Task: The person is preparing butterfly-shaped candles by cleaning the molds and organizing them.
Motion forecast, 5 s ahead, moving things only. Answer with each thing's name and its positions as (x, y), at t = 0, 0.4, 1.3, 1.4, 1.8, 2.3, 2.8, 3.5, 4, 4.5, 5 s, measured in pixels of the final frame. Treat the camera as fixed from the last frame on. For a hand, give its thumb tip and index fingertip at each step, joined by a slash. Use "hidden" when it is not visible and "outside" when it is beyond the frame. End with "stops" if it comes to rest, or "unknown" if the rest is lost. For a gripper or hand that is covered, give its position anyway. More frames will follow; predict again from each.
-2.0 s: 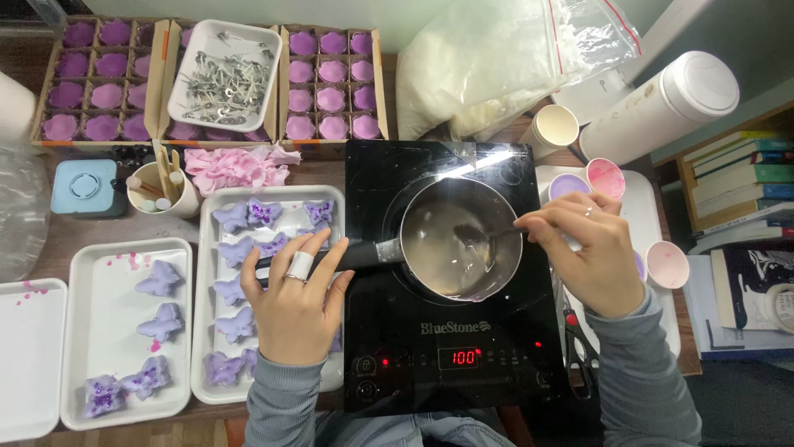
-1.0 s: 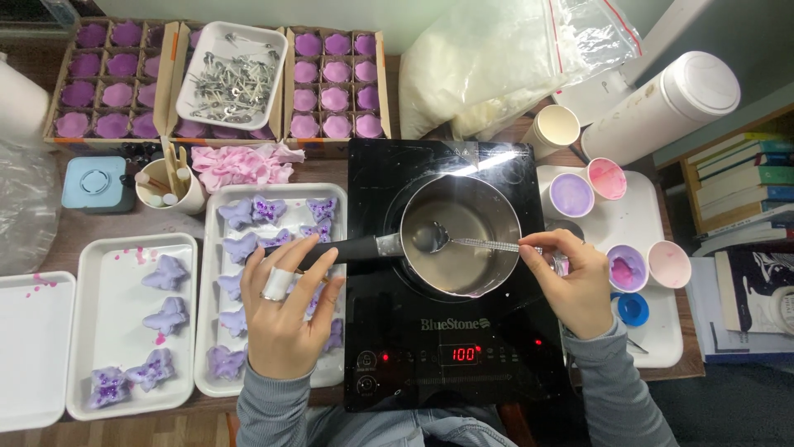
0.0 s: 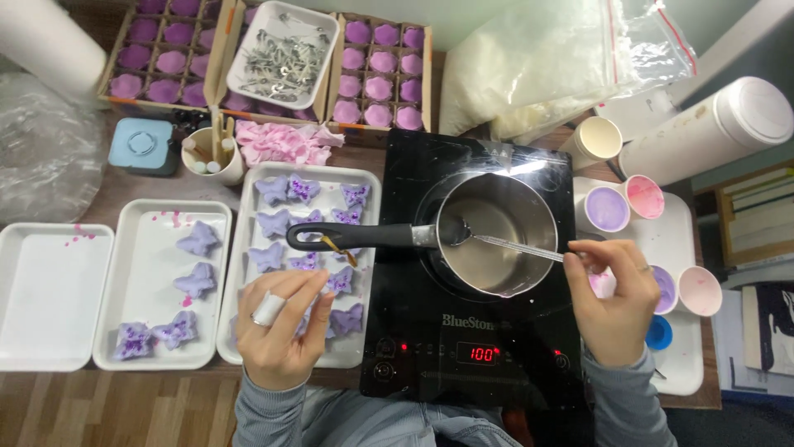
metal spoon: (499, 242) (503, 241) (503, 241) (503, 241) (503, 241) (503, 241) (487, 243) (489, 244) (510, 242) (481, 269) (491, 261)
purple butterfly candle mold: (347, 319) hidden hidden hidden hidden (325, 332) (424, 304) (420, 265) (415, 265) (410, 261) (417, 254)
left hand: (330, 289)/(320, 271) (342, 320)/(331, 301) (329, 344)/(305, 272) (332, 340)/(308, 270) (331, 334)/(309, 268) (331, 352)/(277, 276) (421, 329)/(379, 249) (417, 291)/(371, 224) (414, 291)/(372, 227) (411, 288)/(370, 227) (418, 283)/(374, 218)
right hand: (570, 256)/(578, 245) (419, 321)/(417, 302) (336, 327)/(329, 302) (340, 328)/(331, 302) (332, 328)/(328, 302) (336, 355)/(321, 317) (521, 284)/(535, 268) (545, 250)/(551, 241) (565, 256)/(566, 242) (541, 278)/(537, 266) (566, 279)/(557, 267)

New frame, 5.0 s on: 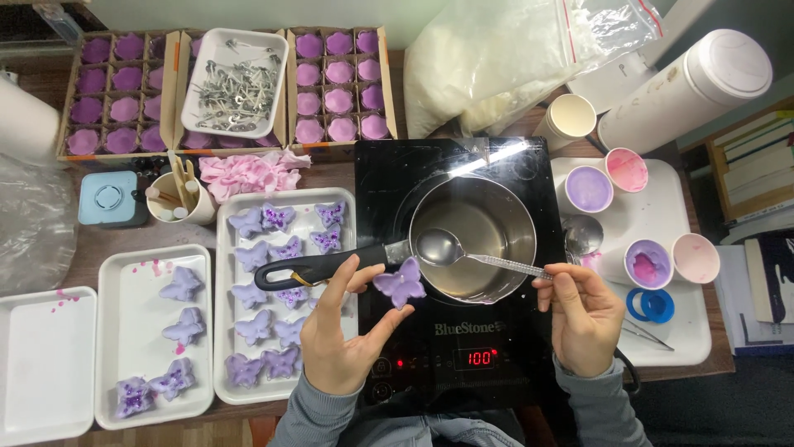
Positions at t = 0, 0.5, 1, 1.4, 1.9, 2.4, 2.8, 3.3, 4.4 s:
metal spoon: (486, 260) (531, 237) (538, 240) (539, 245) (531, 261) (563, 235) (518, 239) (493, 245) (529, 237)
purple butterfly candle mold: (399, 283) (424, 252) (450, 242) (449, 240) (447, 239) (448, 242) (434, 244) stops
left hand: (407, 310)/(348, 255) (432, 280)/(380, 225) (458, 269)/(420, 213) (460, 266)/(422, 210) (458, 268)/(415, 212) (452, 273)/(407, 217) (439, 275)/(392, 223) (433, 277)/(383, 230) (433, 274)/(383, 227)
right hand: (562, 277)/(551, 266) (629, 264)/(613, 257) (647, 265)/(630, 260) (643, 274)/(632, 267) (628, 299)/(629, 292) (678, 264)/(657, 260) (591, 257)/(585, 245) (544, 262)/(537, 253) (626, 252)/(611, 244)

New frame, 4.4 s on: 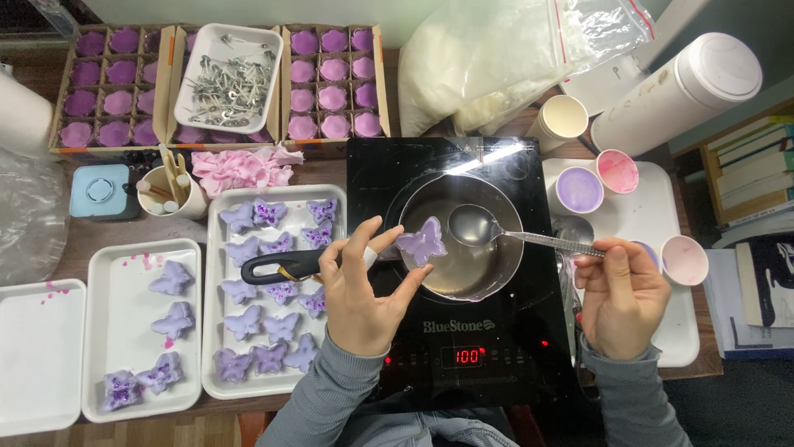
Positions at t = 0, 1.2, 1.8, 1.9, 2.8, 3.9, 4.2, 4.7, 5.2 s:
metal spoon: (524, 236) (522, 247) (526, 253) (542, 242) (501, 236) (515, 233) (541, 222) (534, 233) (529, 237)
purple butterfly candle mold: (422, 242) (436, 236) (436, 235) (436, 234) (420, 233) (423, 230) stops
left hand: (425, 269)/(375, 221) (442, 263)/(395, 210) (442, 265)/(394, 213) (441, 265)/(393, 214) (419, 260)/(379, 216) (423, 256)/(377, 220) (425, 257)/(386, 222) (436, 259)/(393, 222) (437, 259)/(394, 225)
right hand: (617, 250)/(603, 243) (634, 274)/(621, 267) (643, 292)/(632, 279) (666, 278)/(649, 272) (559, 256)/(552, 245) (603, 241)/(588, 236) (645, 234)/(627, 233) (649, 236)/(627, 239) (638, 246)/(625, 239)

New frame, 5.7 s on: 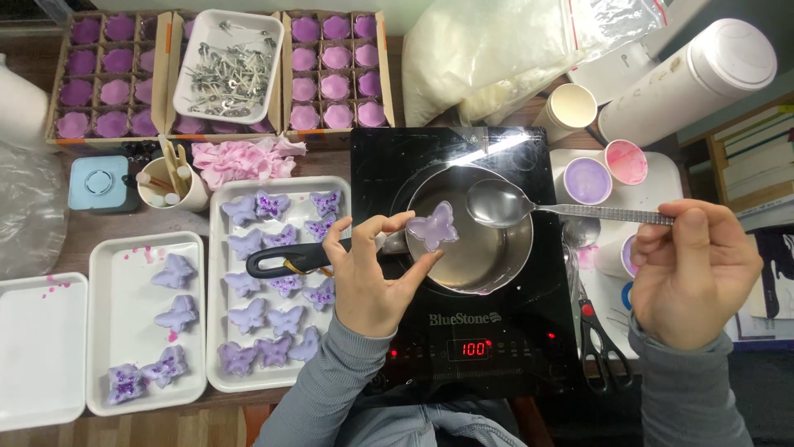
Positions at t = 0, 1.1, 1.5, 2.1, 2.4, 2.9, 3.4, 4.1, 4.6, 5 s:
metal spoon: (564, 210) (497, 239) (462, 252) (447, 252) (465, 249) stops
purple butterfly candle mold: (433, 226) (346, 291) (284, 318) (253, 339) (261, 338) (273, 338) (249, 341) (145, 335) (125, 283) (130, 263)
left hand: (438, 256)/(391, 222) (355, 322)/(294, 296) (298, 347)/(222, 331) (273, 369)/(199, 345) (280, 367)/(214, 340) (288, 366)/(231, 334) (261, 367)/(215, 329) (168, 362)/(105, 338) (147, 342)/(88, 324) (150, 318)/(104, 302)
right hand: (691, 217)/(666, 228) (554, 251)/(550, 246) (477, 288)/(482, 284) (442, 299)/(446, 290) (359, 348)/(353, 311) (302, 355)/(278, 302) (272, 357)/(251, 309) (166, 349)/(140, 312) (140, 298)/(123, 263) (149, 278)/(136, 245)

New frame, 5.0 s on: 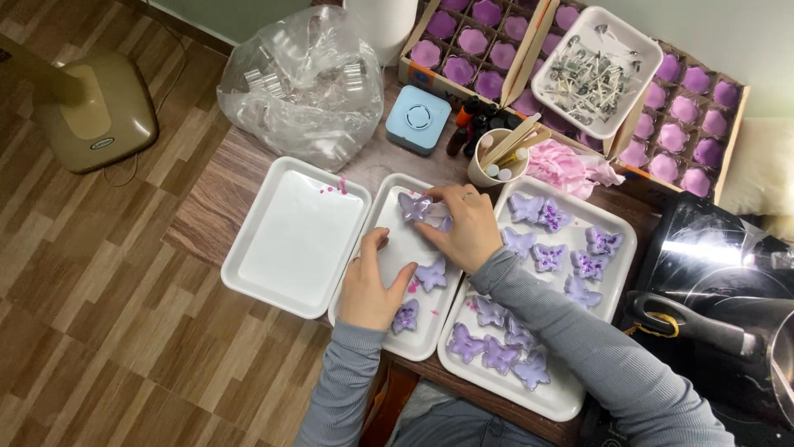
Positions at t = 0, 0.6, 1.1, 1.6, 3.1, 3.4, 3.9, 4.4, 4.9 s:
purple butterfly candle mold: (499, 355) (499, 355) (499, 355) (499, 355) (499, 355) (499, 355) (524, 374) outside outside
lavender butterfly candle mold: hidden hidden (441, 227) (445, 224) (457, 228) stops
lavender butterfly candle mold: (431, 274) (431, 274) (434, 267) (433, 266) (436, 249) stops
left hand: (413, 267)/(381, 230) (423, 267)/(395, 235) (436, 284)/(405, 241) (438, 285)/(421, 239) (486, 358)/(497, 313) (484, 371)/(497, 324) (501, 385)/(517, 337) outside/(685, 431) outside/(764, 428)
right hand: (420, 227)/(429, 194) (416, 221)/(426, 191) (422, 231)/(436, 191) (442, 244)/(453, 210) (525, 358)/(518, 326) (504, 380)/(507, 341) (523, 396)/(531, 357) outside outside

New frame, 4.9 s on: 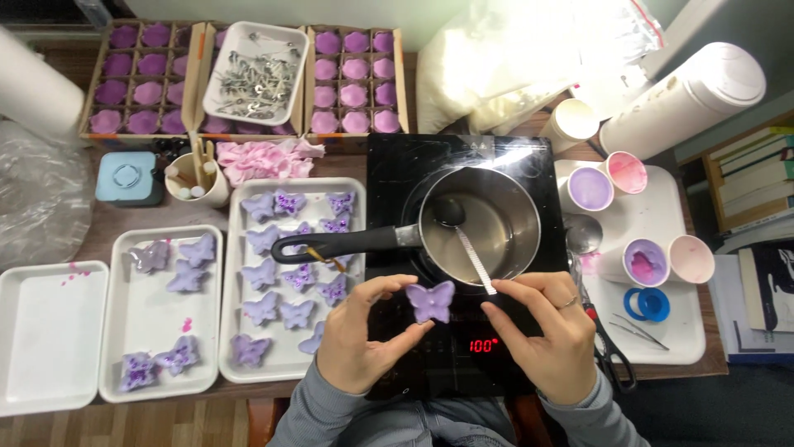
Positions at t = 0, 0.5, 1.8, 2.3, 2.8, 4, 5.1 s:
metal spoon: (469, 248) (480, 233) (476, 252) (492, 235) (541, 221) (529, 242) (489, 227)
purple butterfly candle mold: (431, 302) (421, 282) (413, 270) (415, 253) (436, 224) (449, 218) (439, 222)
left hand: (427, 326)/(394, 281) (419, 305)/(382, 265) (409, 294)/(371, 250) (416, 279)/(375, 234) (439, 251)/(409, 208) (455, 241)/(421, 196) (441, 248)/(400, 210)
right hand: (490, 304)/(502, 282) (511, 269)/(517, 260) (542, 255)/(532, 247) (574, 245)/(559, 236) (643, 235)/(623, 234) (630, 263)/(622, 261) (543, 234)/(536, 225)

